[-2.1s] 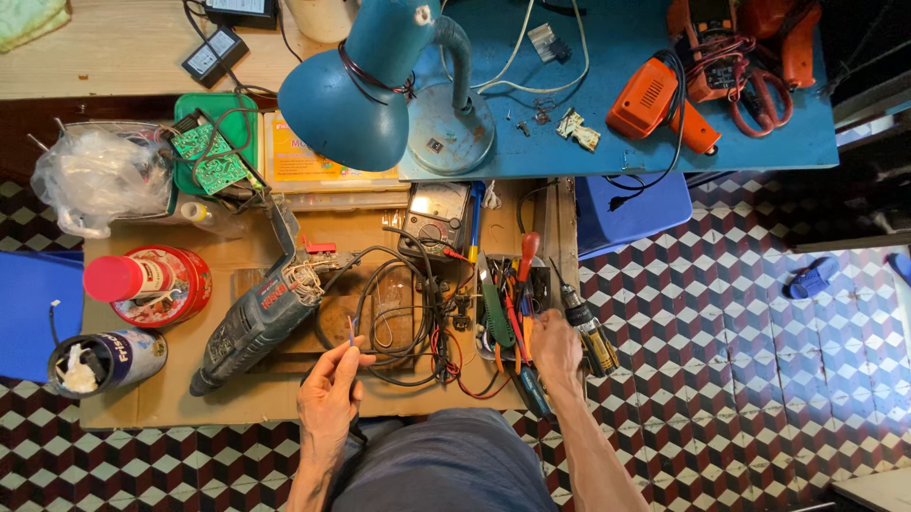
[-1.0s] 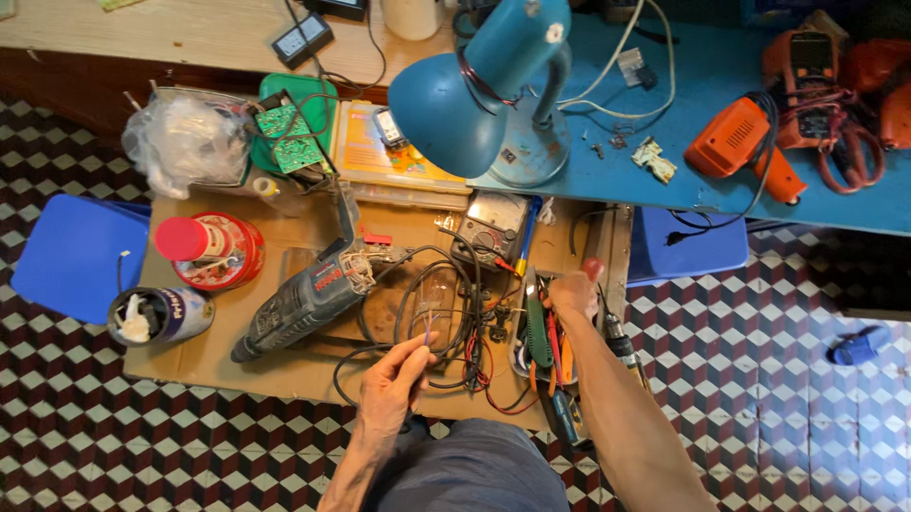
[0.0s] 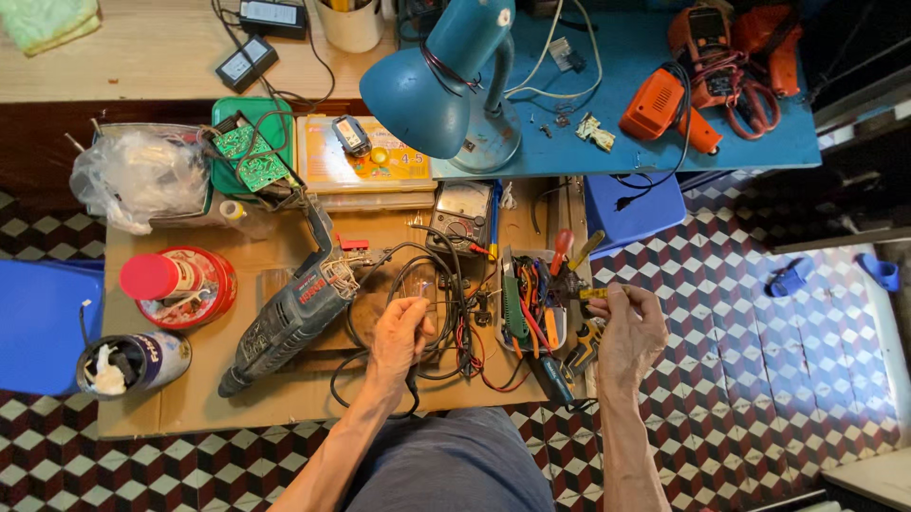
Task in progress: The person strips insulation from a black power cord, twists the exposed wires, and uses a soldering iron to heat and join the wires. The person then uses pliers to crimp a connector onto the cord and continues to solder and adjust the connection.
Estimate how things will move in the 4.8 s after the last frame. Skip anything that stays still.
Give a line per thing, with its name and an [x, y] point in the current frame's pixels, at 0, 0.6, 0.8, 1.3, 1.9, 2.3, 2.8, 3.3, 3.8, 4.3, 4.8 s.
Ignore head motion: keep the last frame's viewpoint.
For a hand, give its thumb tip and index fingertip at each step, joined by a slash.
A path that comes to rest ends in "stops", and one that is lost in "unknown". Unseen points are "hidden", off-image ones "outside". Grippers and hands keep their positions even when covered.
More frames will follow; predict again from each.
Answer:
black power cord: [419, 310] [391, 319] [385, 317] [389, 305] [390, 291] stops
yellow-handled wire stripper: [579, 279] [447, 326] [440, 315] [460, 285] [419, 291] [412, 285] stops
left hand: [420, 302]/[428, 306] [427, 310]/[431, 300] [414, 316]/[420, 315] [381, 265]/[408, 268] [378, 257]/[387, 260] [383, 263]/[391, 264] stops
right hand: [617, 287]/[615, 289] [475, 358]/[455, 362] [450, 344]/[444, 332] [443, 303]/[444, 282] [408, 296]/[418, 275] [400, 295]/[417, 264] [401, 297]/[413, 258] [401, 298]/[413, 260] [400, 297]/[410, 258] [398, 298]/[409, 259] [411, 293]/[414, 263]

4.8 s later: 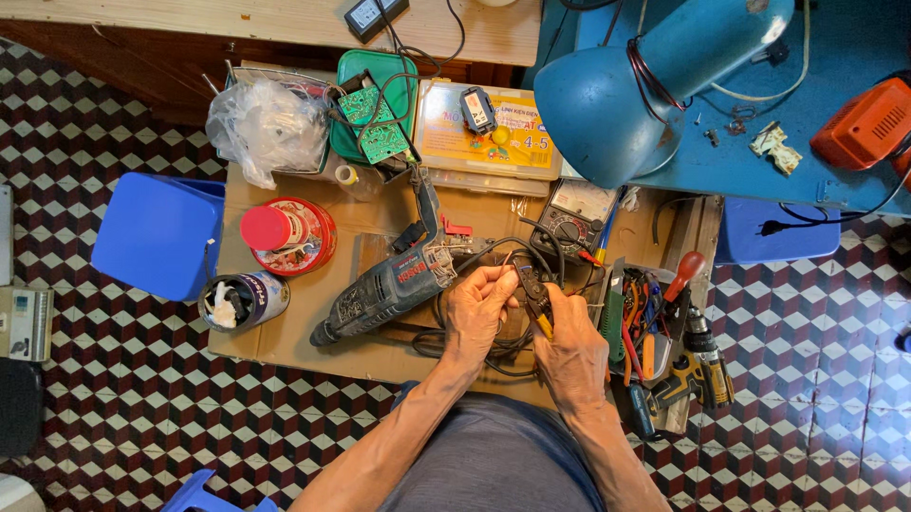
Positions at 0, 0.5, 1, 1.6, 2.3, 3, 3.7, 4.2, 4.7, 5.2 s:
yellow-handled wire stripper: [539, 306] [546, 312] [548, 314] [548, 312] [547, 318] [528, 331] [572, 339] [561, 302] [590, 302] [598, 304]
left hand: [513, 276]/[518, 271] [516, 286]/[520, 280] [519, 286]/[523, 280] [519, 284]/[521, 280] [516, 288]/[520, 290] [509, 305]/[506, 308] [505, 319]/[505, 319] [518, 326]/[522, 332] [516, 328]/[532, 315] [522, 326]/[533, 316]
right hand: [535, 315]/[548, 285] [535, 321]/[550, 287] [533, 320]/[550, 285] [540, 316]/[550, 297] [542, 326]/[553, 307] [529, 338]/[530, 333] [559, 332]/[547, 339] [530, 317]/[534, 302] [553, 307]/[562, 294] [566, 306]/[566, 291]

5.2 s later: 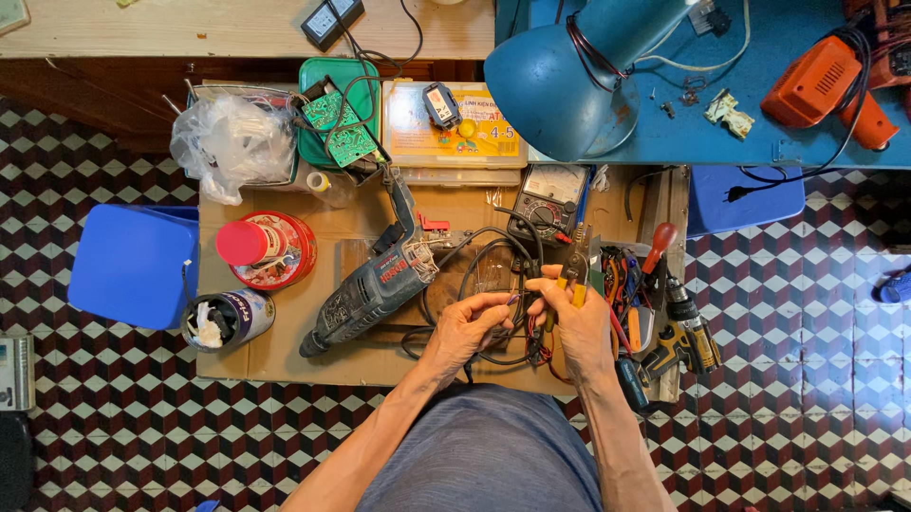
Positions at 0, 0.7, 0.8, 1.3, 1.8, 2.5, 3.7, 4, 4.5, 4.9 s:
yellow-handled wire stripper: [574, 277] [544, 330] [545, 329] [538, 318] [537, 317] [531, 314] stops
left hand: [504, 308]/[514, 298] [494, 293]/[505, 293] [494, 291]/[505, 291] [487, 286]/[497, 281] [489, 284]/[494, 287] [494, 284]/[495, 281] [491, 286]/[497, 286] [492, 286]/[498, 284] [495, 286]/[498, 285] [500, 288]/[501, 285]
right hand: [543, 283]/[542, 269] [533, 345]/[517, 348] [534, 343]/[520, 339] [532, 332]/[523, 337] [536, 327]/[537, 334] [530, 330]/[532, 311] [530, 333]/[532, 288] [529, 332]/[533, 292] [527, 324]/[533, 301] [530, 323]/[536, 306]

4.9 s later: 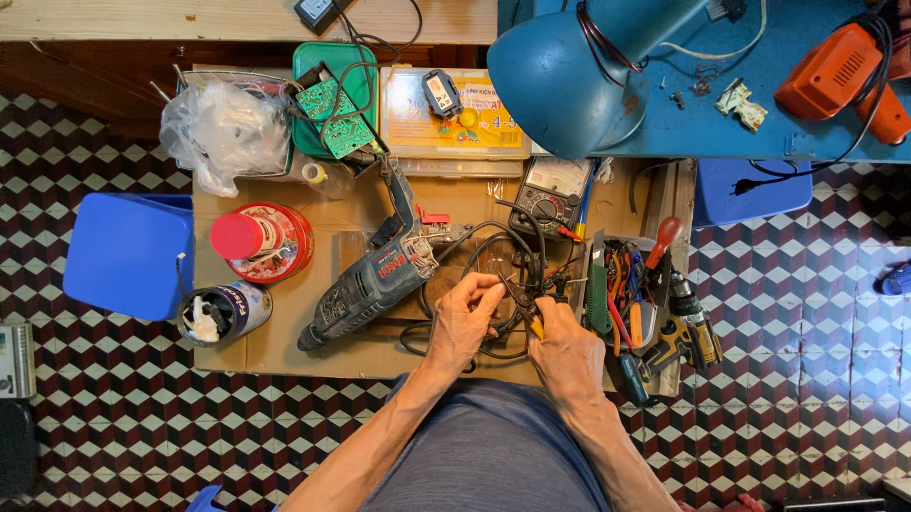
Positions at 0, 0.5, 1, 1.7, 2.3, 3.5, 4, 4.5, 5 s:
yellow-handled wire stripper: [531, 314] [529, 316] [527, 319] [535, 316] [517, 342] stops
left hand: [501, 288]/[503, 285] [498, 290]/[502, 286] [495, 287]/[496, 291] [483, 294]/[489, 282] [485, 295]/[490, 293] [496, 308]/[498, 316] [496, 306]/[494, 317] [505, 305]/[507, 320] [511, 306]/[503, 304]
right hand: [532, 323]/[538, 307] [528, 322]/[540, 307] [527, 322]/[531, 322] [532, 319]/[548, 308] [513, 316]/[513, 296] [522, 300]/[516, 307] [517, 319]/[516, 300] [530, 303]/[525, 311] [535, 297]/[527, 305]

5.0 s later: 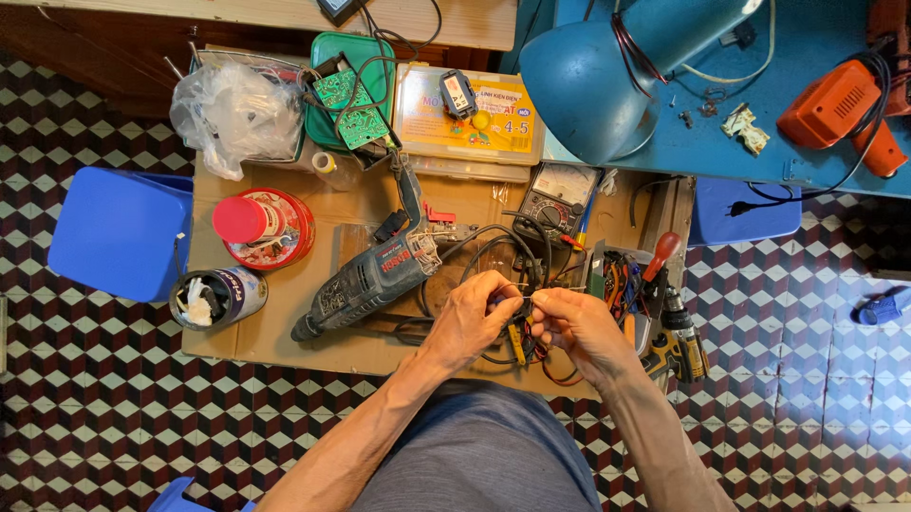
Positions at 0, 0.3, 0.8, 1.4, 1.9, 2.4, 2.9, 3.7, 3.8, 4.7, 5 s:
left hand: [518, 299]/[509, 297] [517, 299]/[510, 299] [519, 300]/[515, 298] [518, 296]/[511, 293] [517, 299]/[510, 297] [521, 304]/[521, 296] [521, 306]/[519, 300] [523, 304]/[519, 299] [523, 304]/[519, 298] [527, 315]/[528, 306] [521, 306]/[520, 301]
right hand: [540, 293]/[531, 301] [542, 304]/[545, 285] [540, 303]/[539, 305] [549, 302]/[552, 285] [538, 305]/[540, 294] [548, 301]/[536, 313] [542, 314]/[544, 298] [554, 309]/[555, 294] [543, 313]/[550, 293] [547, 309]/[537, 323] [540, 318]/[549, 298]

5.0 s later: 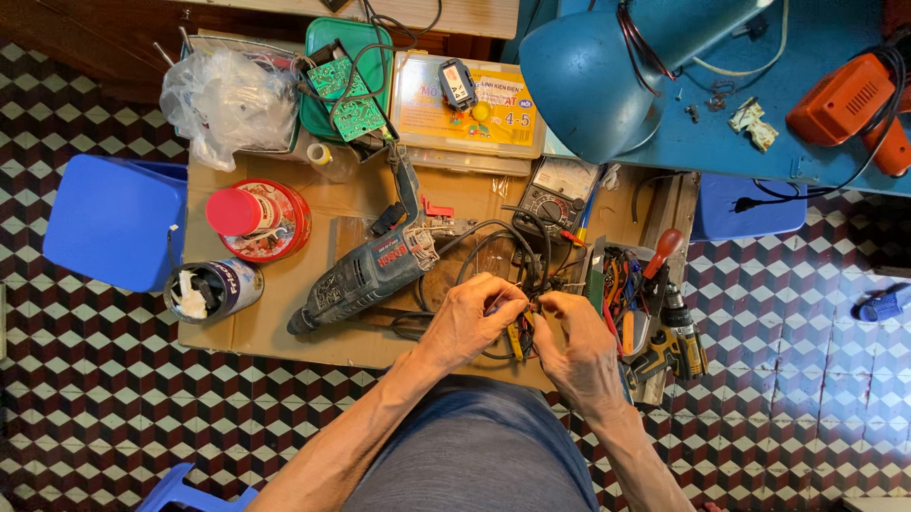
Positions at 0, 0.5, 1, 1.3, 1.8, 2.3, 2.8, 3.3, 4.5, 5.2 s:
left hand: [520, 304]/[519, 299] [520, 306]/[518, 302] [520, 300]/[523, 295] [525, 303]/[526, 292] [527, 309]/[527, 296] [529, 304]/[528, 297] [523, 308]/[528, 299] [526, 310]/[530, 305] [521, 325]/[529, 322] [524, 324]/[528, 321]
right hand: [539, 317]/[548, 297] [532, 319]/[536, 302] [541, 306]/[545, 298] [542, 298]/[548, 294] [554, 296]/[548, 299] [552, 295]/[540, 289] [555, 297]/[540, 294] [550, 300]/[538, 299] [539, 334]/[543, 309] [551, 318]/[546, 321]

